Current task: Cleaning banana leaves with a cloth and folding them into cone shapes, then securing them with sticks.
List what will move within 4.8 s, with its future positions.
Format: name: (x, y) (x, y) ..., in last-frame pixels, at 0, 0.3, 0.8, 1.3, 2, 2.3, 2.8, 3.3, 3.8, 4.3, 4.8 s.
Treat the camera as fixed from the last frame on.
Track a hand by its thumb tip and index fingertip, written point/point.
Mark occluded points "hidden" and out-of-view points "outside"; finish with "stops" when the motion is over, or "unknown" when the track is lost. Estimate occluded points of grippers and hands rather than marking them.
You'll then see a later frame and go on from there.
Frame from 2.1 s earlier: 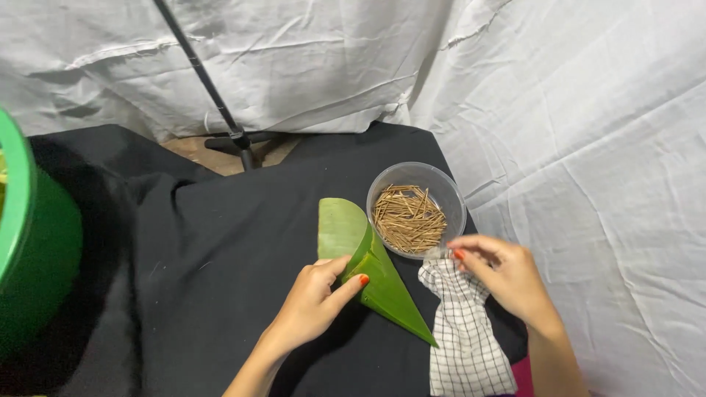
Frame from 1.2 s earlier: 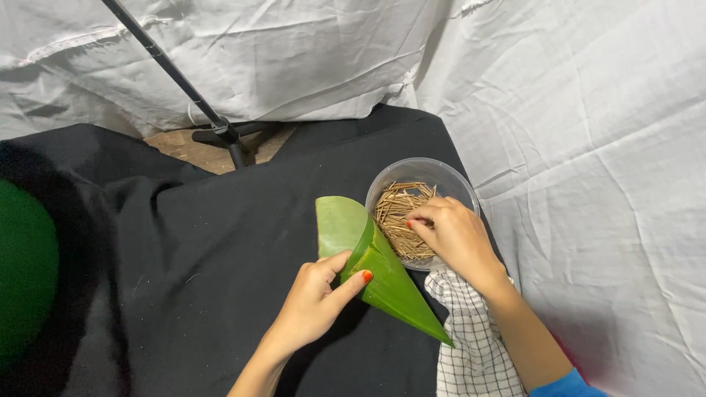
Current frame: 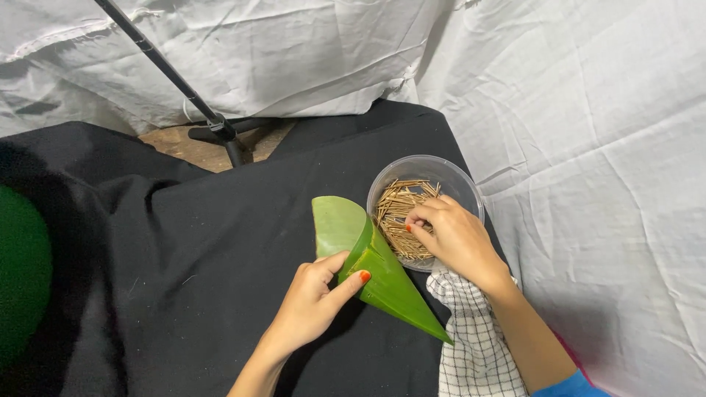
banana leaf cone: (375, 267) (374, 268) (360, 289) outside outside outside outside outside outside outside outside
left hand: (362, 276)/(371, 274) (361, 277)/(370, 278) (348, 300)/(354, 303) outside outside outside outside outside outside outside outside
right hand: (413, 227)/(415, 225) (416, 224)/(415, 224) (424, 233)/(416, 226) outside outside outside outside outside outside outside outside

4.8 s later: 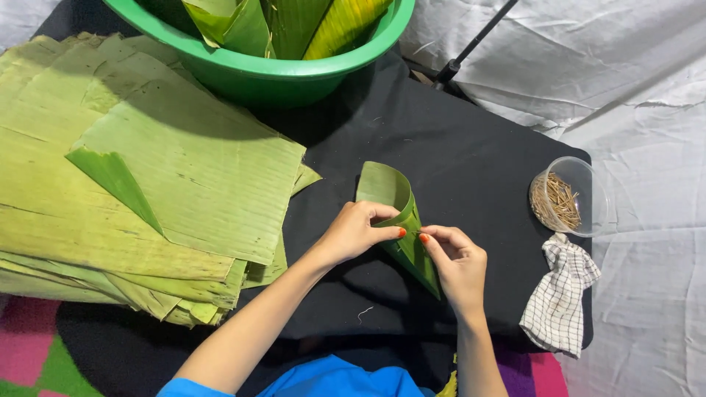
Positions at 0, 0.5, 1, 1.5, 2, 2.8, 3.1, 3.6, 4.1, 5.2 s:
banana leaf cone: (402, 221) (400, 230) (399, 223) (398, 222) (396, 223) (395, 223) (396, 223) (396, 222) (402, 216) (404, 203)
left hand: (401, 236)/(404, 227) (402, 250)/(408, 231) (402, 245)/(405, 228) (400, 238)/(403, 225) (402, 238)/(403, 226) (401, 237)/(402, 228) (399, 239)/(402, 229) (403, 233)/(403, 228) (400, 230)/(403, 224) (393, 216)/(398, 207)
right hand: (420, 238)/(420, 232) (426, 228)/(423, 225) (423, 228)/(421, 224) (423, 224)/(420, 223) (428, 221)/(424, 220) (422, 224)/(418, 223) (421, 226)/(417, 225) (420, 226)/(417, 225) (416, 261)/(423, 222) (454, 242)/(445, 236)

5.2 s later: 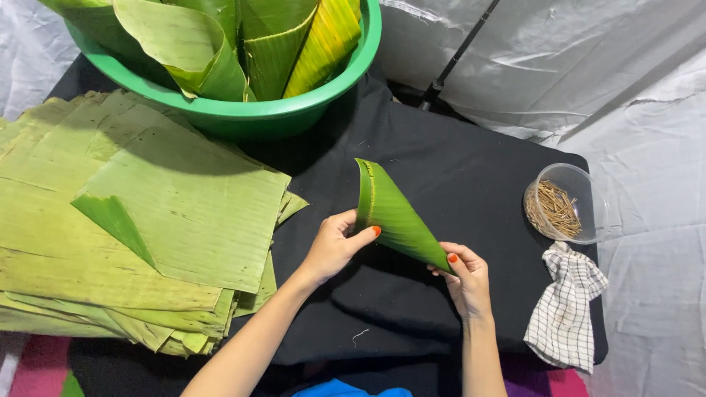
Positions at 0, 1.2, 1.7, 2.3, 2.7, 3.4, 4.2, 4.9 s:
banana leaf cone: (395, 217) (411, 218) (406, 227) (402, 237) (401, 246) (395, 221) (409, 216) (403, 176)
left hand: (380, 232)/(385, 222) (379, 222)/(370, 190) (355, 207)/(352, 189) (366, 216)/(373, 197) (377, 228)/(383, 197) (369, 213)/(376, 186) (393, 259)/(358, 174) (386, 230)/(372, 160)
right hand: (450, 253)/(441, 247) (466, 258)/(470, 255) (460, 261)/(477, 278) (462, 249)/(464, 230) (460, 252)/(466, 237) (437, 259)/(442, 243) (435, 267)/(424, 256) (392, 239)/(404, 195)

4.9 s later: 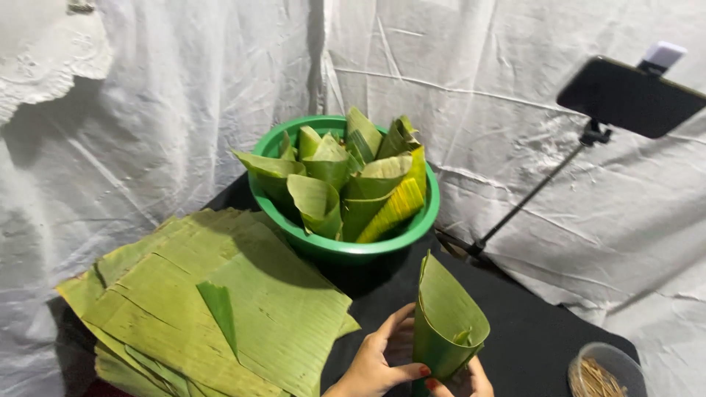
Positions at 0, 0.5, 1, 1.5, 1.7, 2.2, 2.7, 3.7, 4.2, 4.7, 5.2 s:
banana leaf cone: (446, 325) (392, 188) (321, 154) (311, 189) (310, 197) (324, 191) stops
pale banana leaf piece with folded corner: (281, 314) (281, 314) (281, 314) (281, 314) (281, 314) (281, 314) (286, 314) (283, 327) (244, 286) (235, 285) (235, 285)
long yellow-green banana leaf piece: (188, 336) (188, 336) (188, 336) (188, 336) (188, 336) (188, 336) (188, 336) (188, 336) (188, 336) (269, 337) (277, 338)
left hand: (425, 375)/(420, 309) (356, 263)/(347, 206) (303, 213)/(280, 164) (305, 219)/(309, 198) (300, 229)/(305, 209) (227, 280)/(218, 259) (226, 320)/(217, 323) (199, 352)/(211, 328) (181, 280)/(179, 258) (162, 308)/(136, 288) (225, 297)/(192, 299)
right hand: (430, 384)/(446, 340) (377, 267)/(398, 216) (308, 212)/(334, 165) (309, 221)/(317, 194) (306, 235)/(310, 212) (345, 311)/(348, 297) (343, 345)/(359, 319) (345, 353)/(346, 348) (342, 332)/(325, 308) (318, 341)/(337, 321) (333, 331)/(338, 346)

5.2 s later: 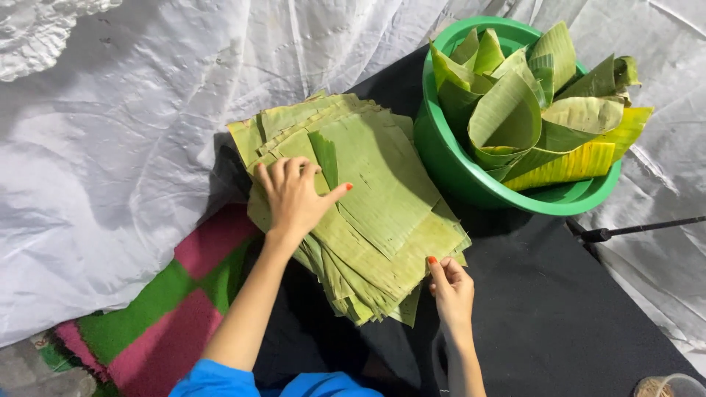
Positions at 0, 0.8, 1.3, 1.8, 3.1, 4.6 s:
pale banana leaf piece with folded corner: (376, 183) (369, 177) (345, 168) (343, 175) stops
long yellow-green banana leaf piece: (370, 240) (403, 247) (447, 269) (580, 372) outside (600, 394)
left hand: (350, 187)/(316, 174) (378, 200)/(364, 158) (366, 190)/(344, 149) (470, 282)/(465, 244) (488, 333)/(506, 312) (471, 340)/(494, 295)
right hand: (432, 261)/(431, 275) (440, 270)/(447, 255) (484, 313)/(485, 298) outside outside outside

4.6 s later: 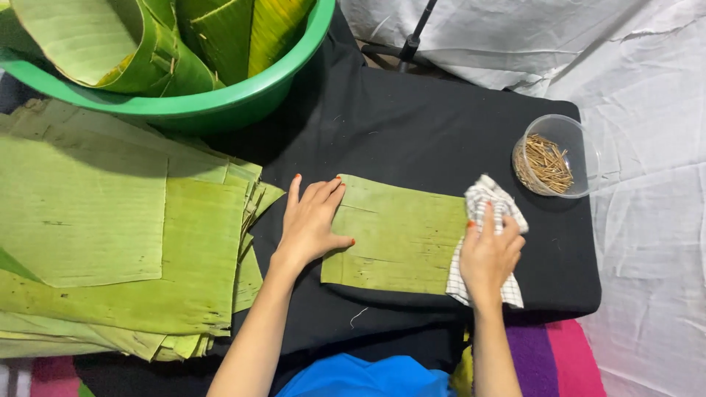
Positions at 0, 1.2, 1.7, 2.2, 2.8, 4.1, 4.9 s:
white checkered cloth: (487, 237) (448, 236) (445, 233) (557, 255) (563, 261) stops
long yellow-green banana leaf piece: (408, 237) (411, 239) (412, 238) (420, 242) (419, 243) (429, 244) (444, 219)
left hand: (353, 243)/(341, 187) (350, 245)/(337, 188) (349, 245)/(337, 188) (345, 243)/(342, 182) (332, 210)/(336, 171) (339, 225)/(336, 176) (339, 216)/(350, 207)
right hand: (470, 226)/(487, 206) (428, 223)/(441, 199) (423, 223)/(433, 197) (560, 238)/(571, 220) (512, 246)/(516, 236) (522, 255)/(518, 252) (549, 251)/(554, 244)

